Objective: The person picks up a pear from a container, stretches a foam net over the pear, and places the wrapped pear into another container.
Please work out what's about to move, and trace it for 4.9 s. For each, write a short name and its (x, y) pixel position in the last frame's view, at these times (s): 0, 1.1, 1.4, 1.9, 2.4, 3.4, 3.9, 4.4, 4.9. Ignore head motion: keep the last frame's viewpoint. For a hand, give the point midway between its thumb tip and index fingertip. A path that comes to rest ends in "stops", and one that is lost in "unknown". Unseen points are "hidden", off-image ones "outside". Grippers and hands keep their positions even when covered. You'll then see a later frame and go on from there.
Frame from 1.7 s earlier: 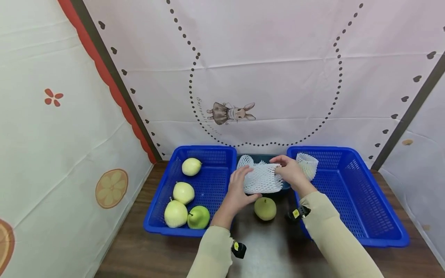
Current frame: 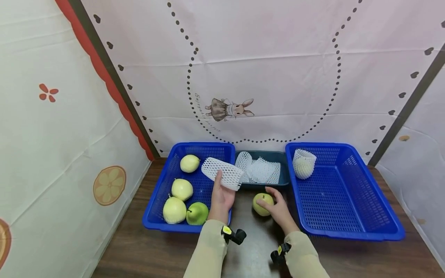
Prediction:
pale yellow pear: (263, 204) (265, 197) (261, 191) (254, 192) (254, 190) (249, 185) (248, 182) (247, 179) (243, 174)
white foam net sleeve: (222, 173) (222, 174) (223, 174) (227, 173) (233, 174) (238, 174) (241, 174) (243, 172) (242, 171)
left hand: (211, 168) (212, 168) (213, 168) (217, 167) (225, 170) (233, 172) (237, 174) (234, 173) (233, 173)
right hand: (253, 192) (255, 195) (254, 188) (248, 189) (248, 186) (244, 175) (246, 172) (247, 175) (248, 176)

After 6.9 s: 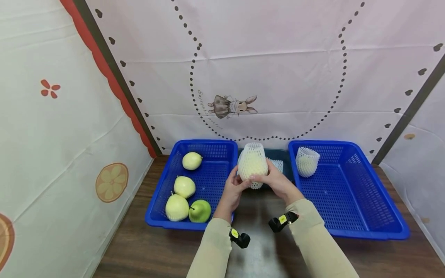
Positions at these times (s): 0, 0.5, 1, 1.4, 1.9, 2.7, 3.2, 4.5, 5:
pale yellow pear: (253, 166) (261, 162) (300, 147) (344, 151) (335, 162) (332, 165) stops
white foam net sleeve: (253, 164) (261, 160) (300, 145) (345, 149) (335, 160) (332, 162) stops
right hand: (245, 165) (253, 161) (291, 147) (333, 149) (328, 162) (325, 167) (325, 166) (287, 183) (287, 183)

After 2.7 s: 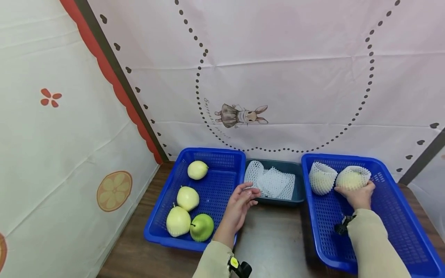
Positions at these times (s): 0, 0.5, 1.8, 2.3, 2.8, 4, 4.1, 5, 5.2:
pale yellow pear: (188, 198) (188, 198) (188, 198) (192, 197) (197, 197) (231, 160) (232, 162) (252, 183) (258, 187)
right hand: (343, 183) (343, 184) (299, 201) stops

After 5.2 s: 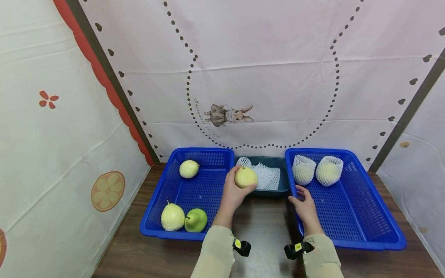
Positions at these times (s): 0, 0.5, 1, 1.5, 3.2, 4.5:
pale yellow pear: (246, 178) (259, 187) (264, 200) (266, 207) (264, 211) (264, 211)
white foam net sleeve: (264, 176) (264, 176) (264, 176) (264, 176) (264, 176) (266, 161)
left hand: (239, 174) (251, 183) (257, 197) (258, 204) (221, 193) (228, 184)

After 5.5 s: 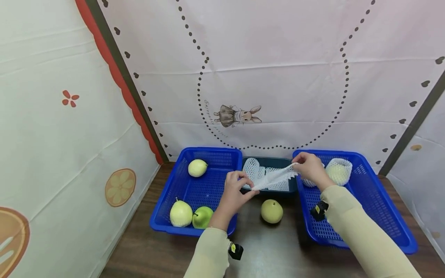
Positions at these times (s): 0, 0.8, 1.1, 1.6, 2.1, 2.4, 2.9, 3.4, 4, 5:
pale yellow pear: (272, 211) (272, 211) (272, 211) (271, 209) (272, 209) (273, 207) (263, 202) (259, 200) (255, 190) (255, 185)
white foam net sleeve: (274, 178) (249, 175) (239, 177) (236, 176) (236, 176) (236, 176) (236, 176) (238, 176) (242, 175) (254, 175)
left hand: (247, 189) (241, 176) (233, 175) (228, 173) (226, 173) (226, 173) (225, 172) (227, 173) (235, 176) (244, 182)
right hand: (281, 165) (260, 161) (263, 178) (264, 194) (261, 207) (264, 207) (253, 200) (251, 197) (252, 189) (253, 180)

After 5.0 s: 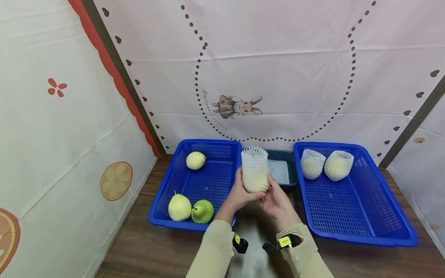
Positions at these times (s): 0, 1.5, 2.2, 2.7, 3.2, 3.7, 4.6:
pale yellow pear: (256, 180) (253, 173) (254, 170) (265, 167) (318, 160) (318, 184) (317, 183)
white foam net sleeve: (255, 169) (253, 171) (254, 169) (266, 165) (319, 159) (318, 182) (316, 182)
right hand: (254, 174) (255, 172) (254, 166) (257, 160) (311, 156) (311, 180) (308, 181)

